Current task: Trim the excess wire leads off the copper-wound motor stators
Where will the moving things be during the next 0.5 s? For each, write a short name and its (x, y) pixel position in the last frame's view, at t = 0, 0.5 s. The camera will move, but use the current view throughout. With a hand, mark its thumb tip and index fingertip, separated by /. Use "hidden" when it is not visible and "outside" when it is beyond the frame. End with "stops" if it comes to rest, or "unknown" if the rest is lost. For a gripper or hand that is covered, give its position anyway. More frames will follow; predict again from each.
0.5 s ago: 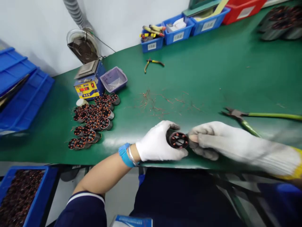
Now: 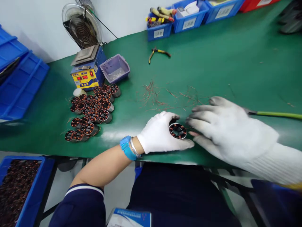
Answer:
left hand: (191, 144)/(180, 120) (187, 141)/(179, 130)

